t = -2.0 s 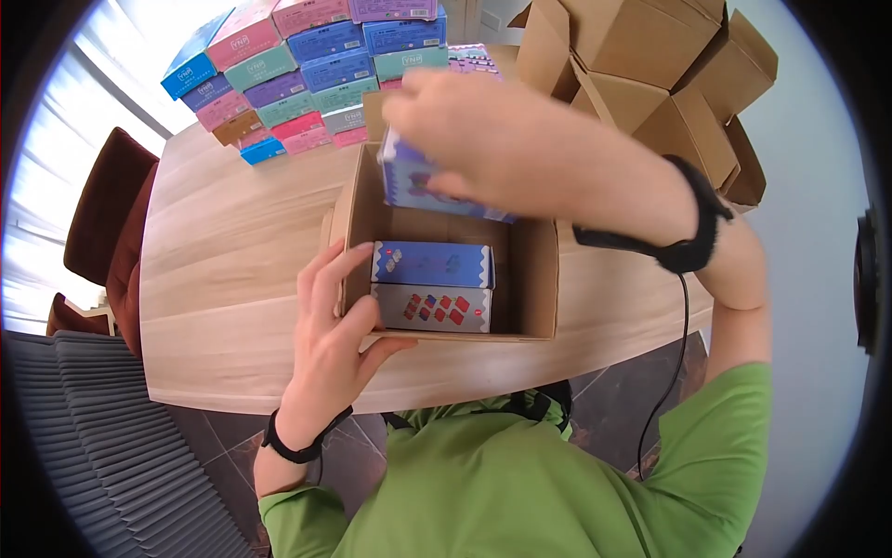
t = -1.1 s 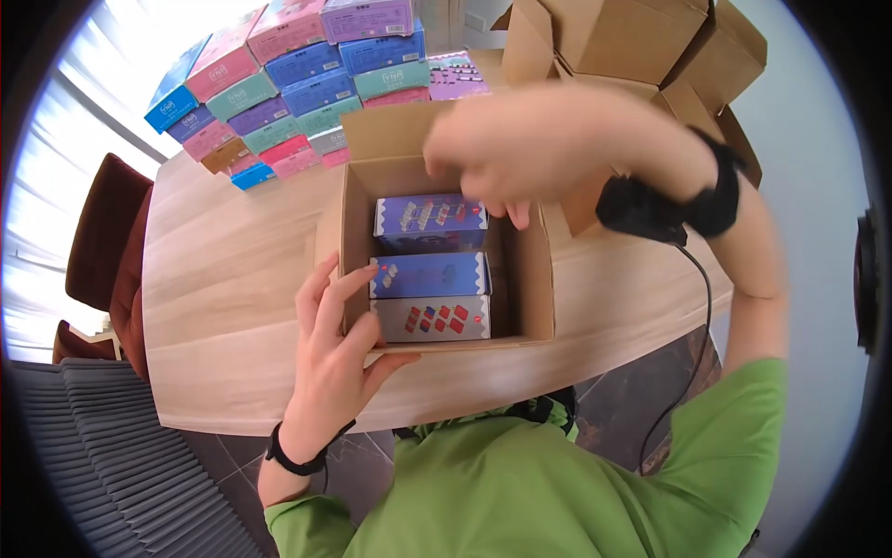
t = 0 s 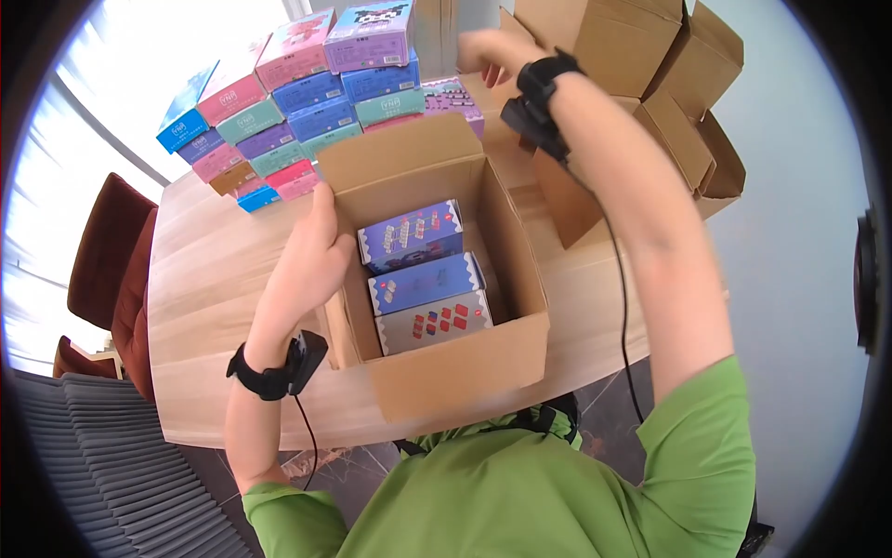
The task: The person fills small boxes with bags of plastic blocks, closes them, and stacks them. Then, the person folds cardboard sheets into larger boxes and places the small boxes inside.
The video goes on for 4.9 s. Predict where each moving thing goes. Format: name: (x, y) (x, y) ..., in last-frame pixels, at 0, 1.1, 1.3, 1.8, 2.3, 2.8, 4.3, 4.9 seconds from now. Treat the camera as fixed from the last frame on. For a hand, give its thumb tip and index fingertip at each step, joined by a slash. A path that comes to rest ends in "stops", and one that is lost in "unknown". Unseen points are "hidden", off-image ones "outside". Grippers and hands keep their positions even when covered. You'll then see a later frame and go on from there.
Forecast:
brown cardboard carton: (435, 268) (436, 273) (436, 273) (443, 286) (443, 286) (442, 281) (448, 310) (438, 300)
gray toy box with red blocks: (435, 322) (435, 322) (435, 322) (435, 322) (436, 314) (442, 330) (444, 350) (443, 346)
blue toy box: (425, 283) (425, 283) (425, 283) (425, 283) (430, 279) (459, 294) hidden (449, 306)
violet-blue toy box: (411, 236) (411, 236) (411, 236) (411, 236) (406, 243) (402, 250) hidden (425, 255)
lilac toy box: (453, 102) (476, 138) (484, 151) (484, 196) (497, 231) (502, 260) (478, 236) (479, 282)

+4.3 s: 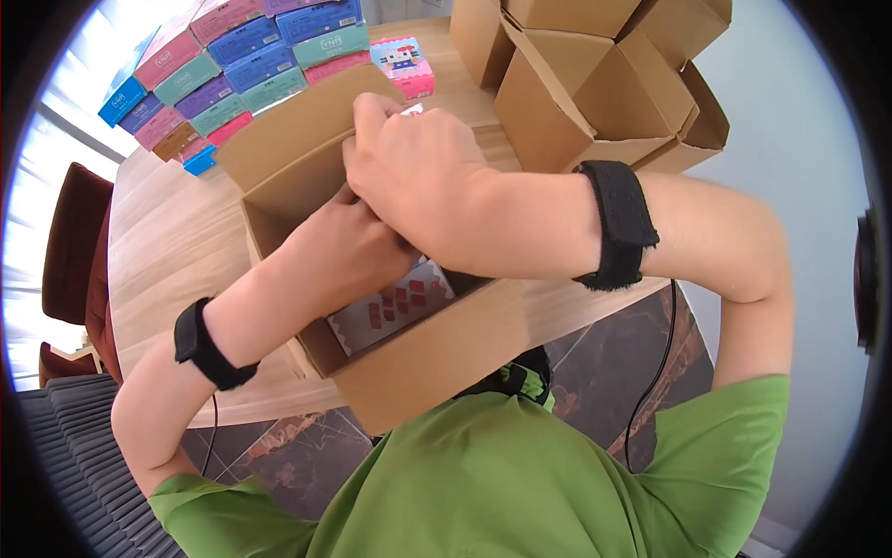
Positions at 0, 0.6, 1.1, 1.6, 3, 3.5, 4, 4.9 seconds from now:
brown cardboard carton: (383, 258) (368, 246) (352, 226) (300, 265) (301, 265) (269, 345) (259, 329) (263, 303)
gray toy box with red blocks: (393, 307) (390, 302) (400, 289) (400, 289) (272, 327) (268, 333) (268, 333) hidden
blue toy box: hidden (393, 255) (359, 262) (359, 262) (295, 285) (300, 307) hidden hidden
violet-blue toy box: hidden (362, 198) (314, 228) (314, 228) (311, 245) hidden hidden (307, 300)
lilac toy box: (425, 174) (427, 227) (344, 316) stops
pink Hello Kitty toy box: (403, 66) (403, 66) (403, 66) (403, 66) (419, 40) (235, 222) (258, 259) (259, 305)
left hand: (391, 254)/(422, 222) (362, 262)/(373, 249) (401, 373)/(403, 316) (234, 348)/(242, 325) (275, 310)/(315, 198) (257, 296)/(270, 246) (201, 276)/(223, 235) (209, 347)/(201, 313)
right hand: (426, 188)/(399, 149) (429, 223)/(424, 207) (429, 129)/(432, 117) (394, 24)/outside (430, 62)/outside (296, 272)/(205, 145) (297, 317)/(242, 194) (276, 232)/(264, 178)

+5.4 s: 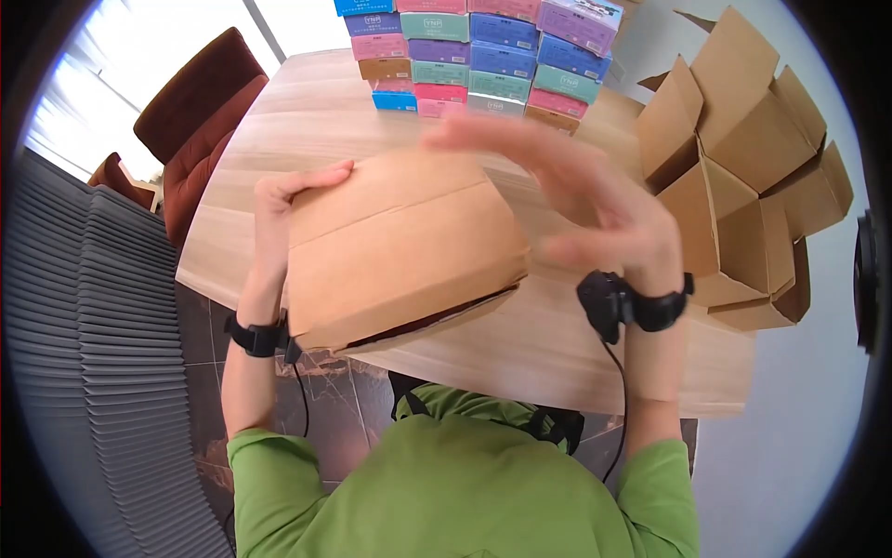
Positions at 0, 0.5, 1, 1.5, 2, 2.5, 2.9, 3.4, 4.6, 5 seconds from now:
brown cardboard carton: (401, 251) (403, 234) (360, 207) (288, 99) (295, 74) (296, 67) (295, 61) (297, 51) stops
brown cardboard carton: (750, 112) (750, 112) (750, 112) (750, 112) (750, 112) (750, 112) (750, 112) (784, 49) (468, 235) (484, 246)
left hand: (333, 190)/(345, 170) (343, 203)/(371, 162) (367, 300)/(368, 207) (288, 95)/(268, 72) (310, 42)/(293, 37) (309, 40)/(304, 26) (301, 53)/(290, 34) (297, 50)/(295, 30) (407, 305)/(406, 277) (442, 324)/(409, 312)
right hand: (521, 255)/(451, 108) (438, 314)/(401, 263) (406, 280)/(379, 265) (426, 297)/(399, 285) (485, 282)/(492, 272) (635, 285)/(632, 265) (794, 162)/(802, 101) (823, 142)/(827, 135) (447, 355)/(473, 336) (609, 2)/outside

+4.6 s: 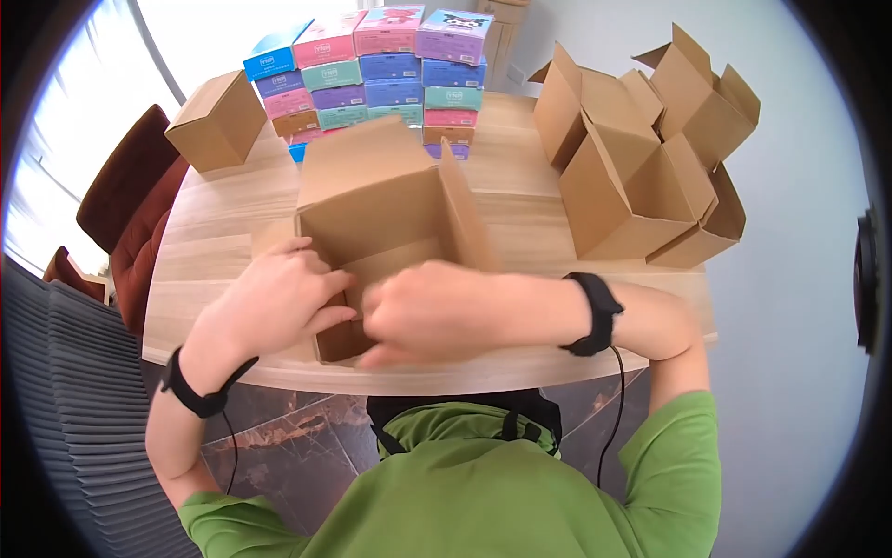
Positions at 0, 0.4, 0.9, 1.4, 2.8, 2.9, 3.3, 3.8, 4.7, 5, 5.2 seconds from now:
brown cardboard carton: (387, 244) (405, 251) (440, 229) (457, 244) (457, 212) (464, 209) (466, 209) (463, 206) (457, 201) (461, 205) (467, 204)
lilac toy box with black character: (454, 36) (454, 36) (449, 39) (509, 139) (430, 257) (440, 253) stops
blue toy box: (453, 74) (453, 74) (453, 74) (453, 74) (453, 74) (453, 74) (452, 70) (448, 120) (440, 233) (449, 236) (449, 236)
mint green toy box: (452, 98) (452, 98) (452, 98) (452, 98) (452, 98) (452, 98) (452, 98) (452, 98) (452, 98) (452, 98) (453, 79)
left hand: (345, 310)/(341, 289) (376, 314)/(350, 317) (454, 282)/(427, 297) (411, 309)/(390, 273) (433, 295)/(412, 274) (441, 293)/(424, 270) (420, 277)/(409, 255) unknown
right hand: (391, 345)/(408, 323) (464, 16)/outside (463, 26)/(471, 37) (467, 44)/(449, 59) (468, 21)/(504, 30) (463, 25)/(493, 30) (457, 48)/(467, 53) unknown

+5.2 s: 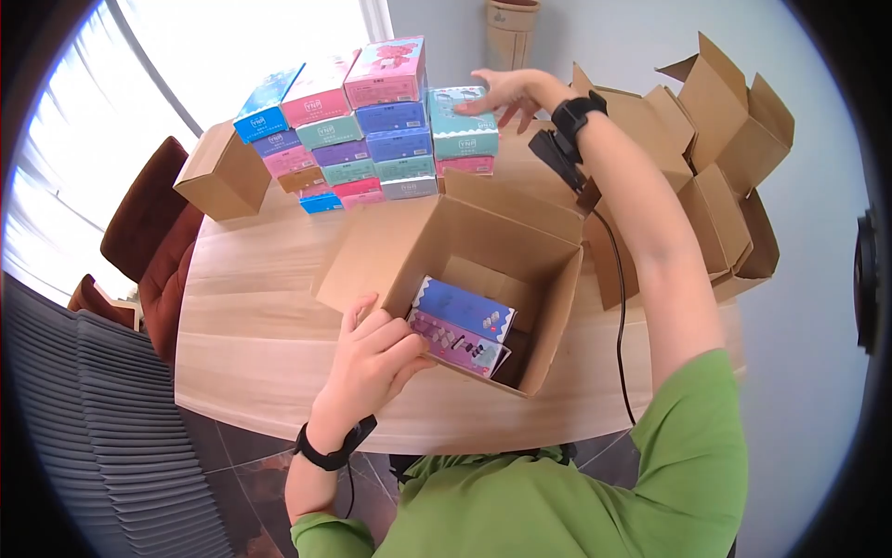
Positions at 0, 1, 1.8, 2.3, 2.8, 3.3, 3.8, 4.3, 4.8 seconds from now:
brown cardboard carton: (481, 279) (465, 300) (480, 294) (481, 294) (481, 285) (479, 286) (472, 300) (478, 301) (473, 294)
lilac toy box with black character: (456, 345) (457, 341) (457, 344) (455, 346) (454, 345) (455, 345) (456, 343) (469, 351) (481, 358)
mint green toy box: (463, 121) (493, 257) (489, 278) (480, 280) stops
pink duck toy box: (466, 165) (466, 165) (466, 165) (466, 165) (466, 165) (492, 131) (492, 277) (476, 320) (450, 303)
left hand: (430, 361)/(417, 353) (429, 362)/(410, 348) (433, 360)/(418, 352) (433, 361)/(420, 350) (431, 363)/(417, 351) (435, 363)/(418, 354) (430, 360)/(413, 349) (402, 360)/(415, 347) (396, 350)/(413, 337)
right hand: (456, 117)/(475, 84) (471, 228)/(501, 198) (534, 277)/(458, 273) (539, 296)/(488, 260) (486, 114)/(502, 105) (482, 96)/(487, 98) (515, 224)/(546, 224) (501, 292)/(526, 287) (504, 297)/(495, 279)

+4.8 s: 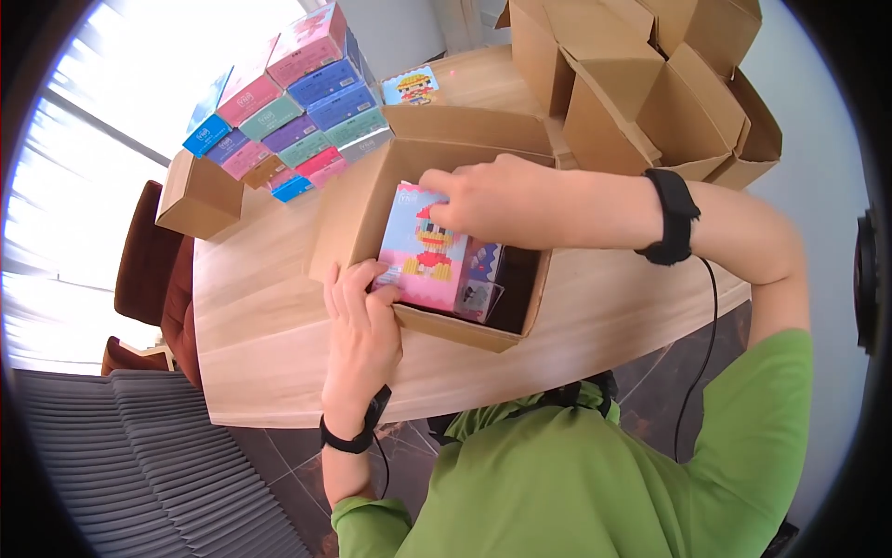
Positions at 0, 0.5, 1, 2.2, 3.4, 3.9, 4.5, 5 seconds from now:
brown cardboard carton: (446, 230) (443, 249) (400, 282) (356, 313) (192, 254) (203, 243) (192, 240) (192, 240)
brown cardboard carton: (648, 119) (648, 119) (648, 119) (648, 119) (648, 119) (648, 119) (519, 223) (466, 288)
left hand: (381, 310)/(390, 291) (369, 332)/(344, 289) (330, 299)/(303, 274) (363, 406)/(332, 309) (186, 259)/(171, 241) (181, 253)/(160, 235) (491, 376)/(526, 311) (443, 403)/(425, 379)
right hand: (480, 225)/(464, 208) (498, 115)/(481, 97) (446, 241)/(422, 181) (434, 340)/(394, 322) (480, 325)/(460, 315) (688, 181)/(698, 148) (583, 373)/(578, 362) (531, 230)/(537, 199)

